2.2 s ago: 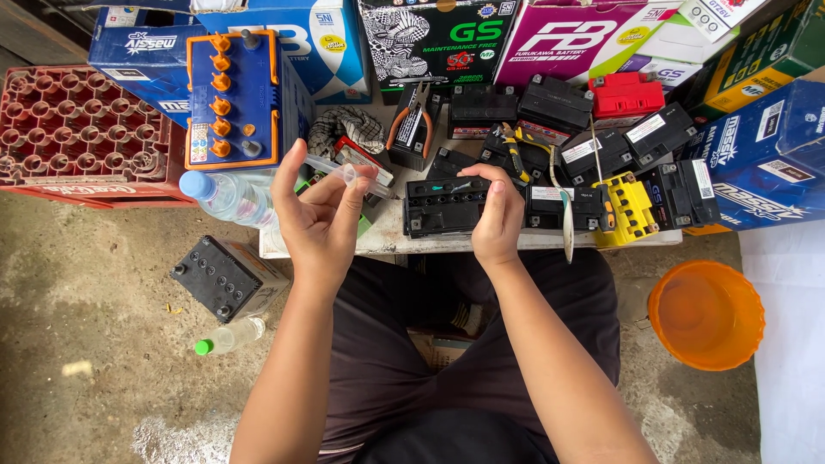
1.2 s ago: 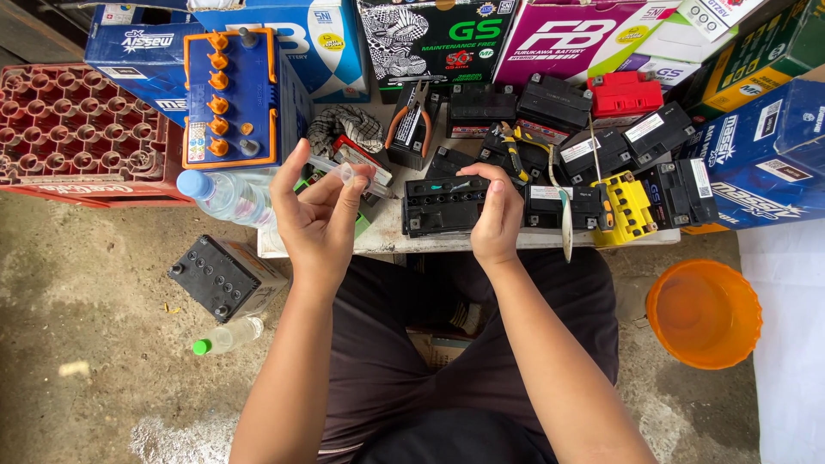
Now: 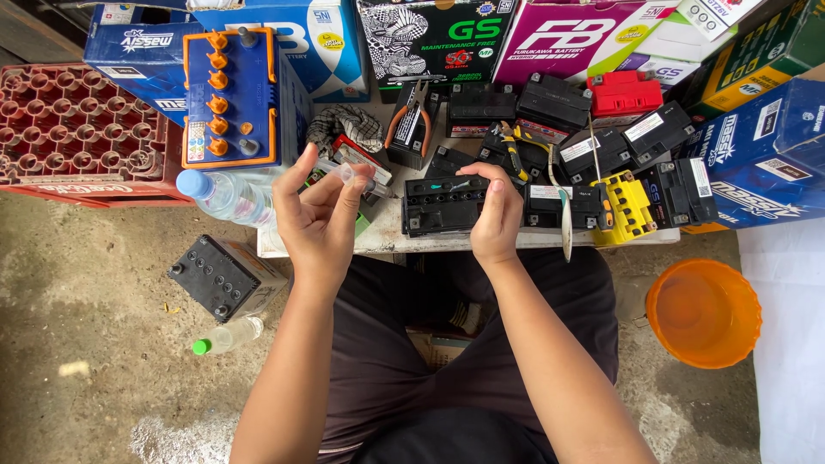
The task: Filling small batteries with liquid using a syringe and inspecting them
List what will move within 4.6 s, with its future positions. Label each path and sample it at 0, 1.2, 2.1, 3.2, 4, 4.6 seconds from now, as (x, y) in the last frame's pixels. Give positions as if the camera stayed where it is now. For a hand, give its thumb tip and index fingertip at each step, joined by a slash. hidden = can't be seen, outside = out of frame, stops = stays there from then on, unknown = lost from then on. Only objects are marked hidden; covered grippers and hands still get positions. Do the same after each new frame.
clear plastic syringe with needle: (355, 178) (357, 178) (364, 173) (383, 161) (389, 161) (393, 160)
left hand: (362, 185)/(309, 147) (361, 185)/(318, 150) (377, 191)/(308, 133) (393, 184)/(381, 146) (401, 187)/(393, 159) (404, 186)/(397, 160)
right hand: (502, 179)/(462, 173) (501, 179)/(462, 174) (373, 176)/(366, 131) (374, 165)/(375, 161) (381, 157)/(381, 151) (380, 151)/(383, 146)

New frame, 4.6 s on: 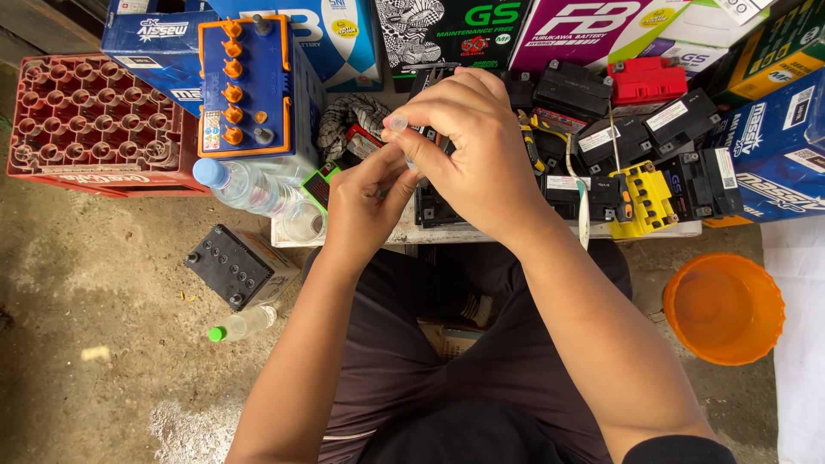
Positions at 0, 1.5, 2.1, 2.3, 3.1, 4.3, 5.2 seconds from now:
clear plastic syringe with needle: (405, 147) (631, 330) (664, 335) (662, 335) (674, 331) (681, 326) (669, 321)
left hand: (416, 174)/(409, 147) (626, 351)/(645, 320) (649, 358)/(663, 341) (644, 351)/(654, 342) (662, 363)/(673, 316) (682, 345)/(679, 315) (653, 322)/(653, 309)
right hand: (392, 136)/(395, 131) (639, 328)/(619, 314) (667, 327)/(639, 315) (662, 328)/(637, 317) (685, 334)/(650, 309) (654, 343)/(678, 318) (648, 336)/(667, 320)

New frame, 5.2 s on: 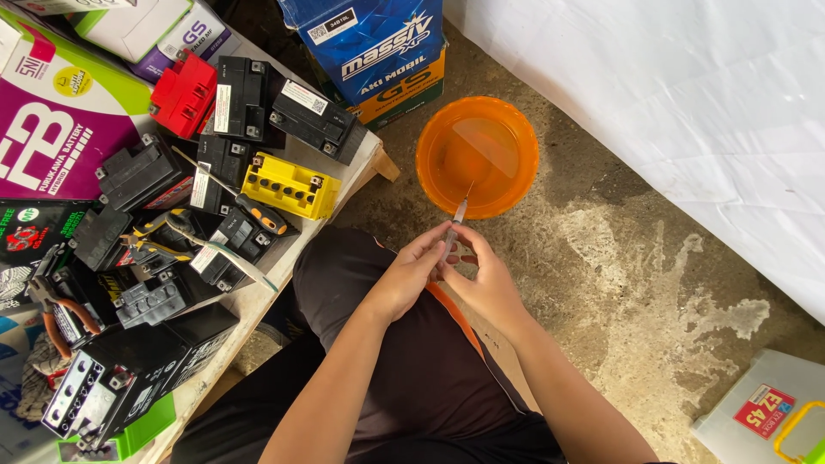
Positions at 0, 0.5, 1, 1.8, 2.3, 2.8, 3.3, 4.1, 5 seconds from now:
clear plastic syringe with needle: (454, 228) (454, 228) (453, 223) (455, 227) (455, 226) (453, 227) (456, 225) (456, 227) (433, 236)
left hand: (441, 244)/(446, 223) (445, 253)/(440, 226) (453, 246)/(445, 220) (459, 249)/(453, 218) (461, 252)/(454, 221) (459, 250)/(452, 223) (462, 248)/(456, 224) (461, 246)/(457, 228) (433, 274)/(425, 242)
right hand: (437, 267)/(453, 229) (433, 274)/(445, 229) (434, 258)/(444, 224) (442, 251)/(450, 223) (444, 247)/(449, 225) (445, 247)/(448, 227) (448, 247)/(450, 230) (450, 247)/(454, 235) (439, 265)/(432, 251)

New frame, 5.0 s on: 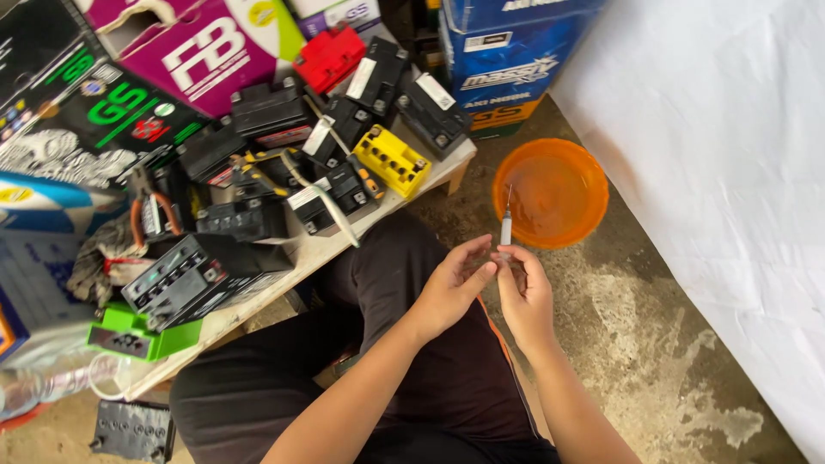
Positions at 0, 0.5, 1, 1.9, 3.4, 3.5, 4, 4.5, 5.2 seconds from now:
clear plastic syringe with needle: (505, 233) (401, 260) (279, 292) (232, 225) (186, 252) stops
left hand: (495, 269)/(491, 239) (394, 320)/(400, 303) (307, 362)/(312, 343) (257, 358)/(260, 343) (157, 355)/(123, 357) (156, 356)/(123, 357) (150, 354)/(97, 349) (166, 325)/(123, 309) (151, 329)/(128, 314)
right hand: (499, 262)/(495, 249) (409, 294)/(422, 256) (316, 320)/(301, 286) (291, 239)/(269, 237) (289, 306)/(263, 285) (297, 313)/(273, 291) (304, 322)/(282, 304) (301, 331)/(278, 315) (299, 333)/(273, 317)

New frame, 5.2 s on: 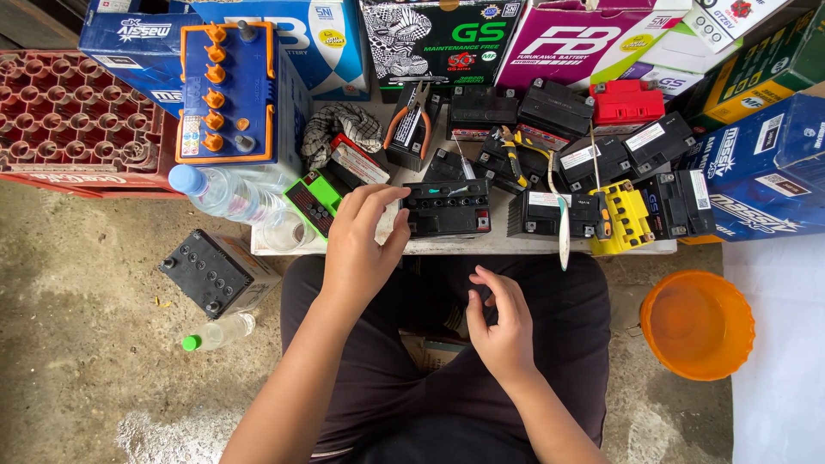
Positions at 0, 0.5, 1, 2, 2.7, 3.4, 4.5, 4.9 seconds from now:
small black rubber cell cap: hidden hidden hidden hidden hidden hidden (354, 206) (423, 204)
left hand: (402, 209)/(409, 187) (403, 212)/(415, 201) (402, 209)/(412, 199) (400, 217)/(413, 205) (321, 228)/(313, 206) (317, 221)/(318, 203) (362, 214)/(357, 201) (422, 212)/(423, 198)
right hand: (475, 290)/(477, 265) (491, 263)/(497, 242) (440, 168)/(445, 151) (438, 166)/(452, 144) (441, 161)/(454, 141) (440, 161)/(454, 141) (449, 158)/(453, 141) (449, 159)/(454, 144)

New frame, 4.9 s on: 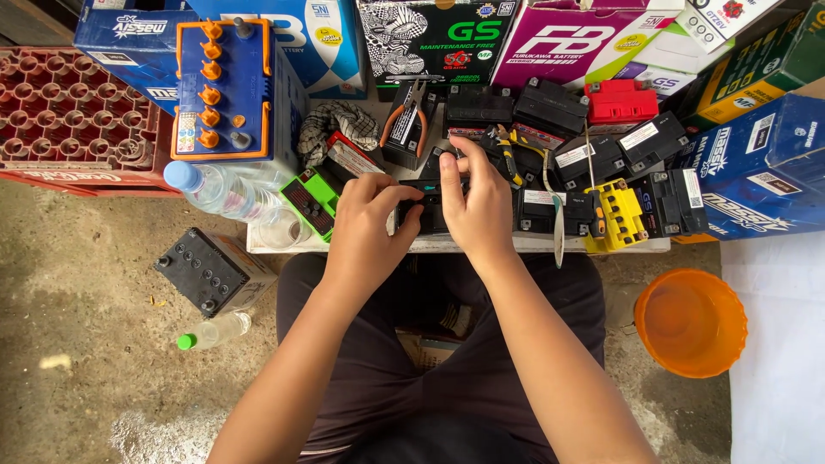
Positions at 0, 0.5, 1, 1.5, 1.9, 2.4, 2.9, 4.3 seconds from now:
left hand: (417, 211)/(418, 196) (418, 210)/(419, 192) (414, 216)/(433, 197) (407, 211)/(424, 198) (411, 202)/(421, 195) (405, 190)/(418, 198) (414, 197)/(418, 206) (322, 220)/(310, 189)

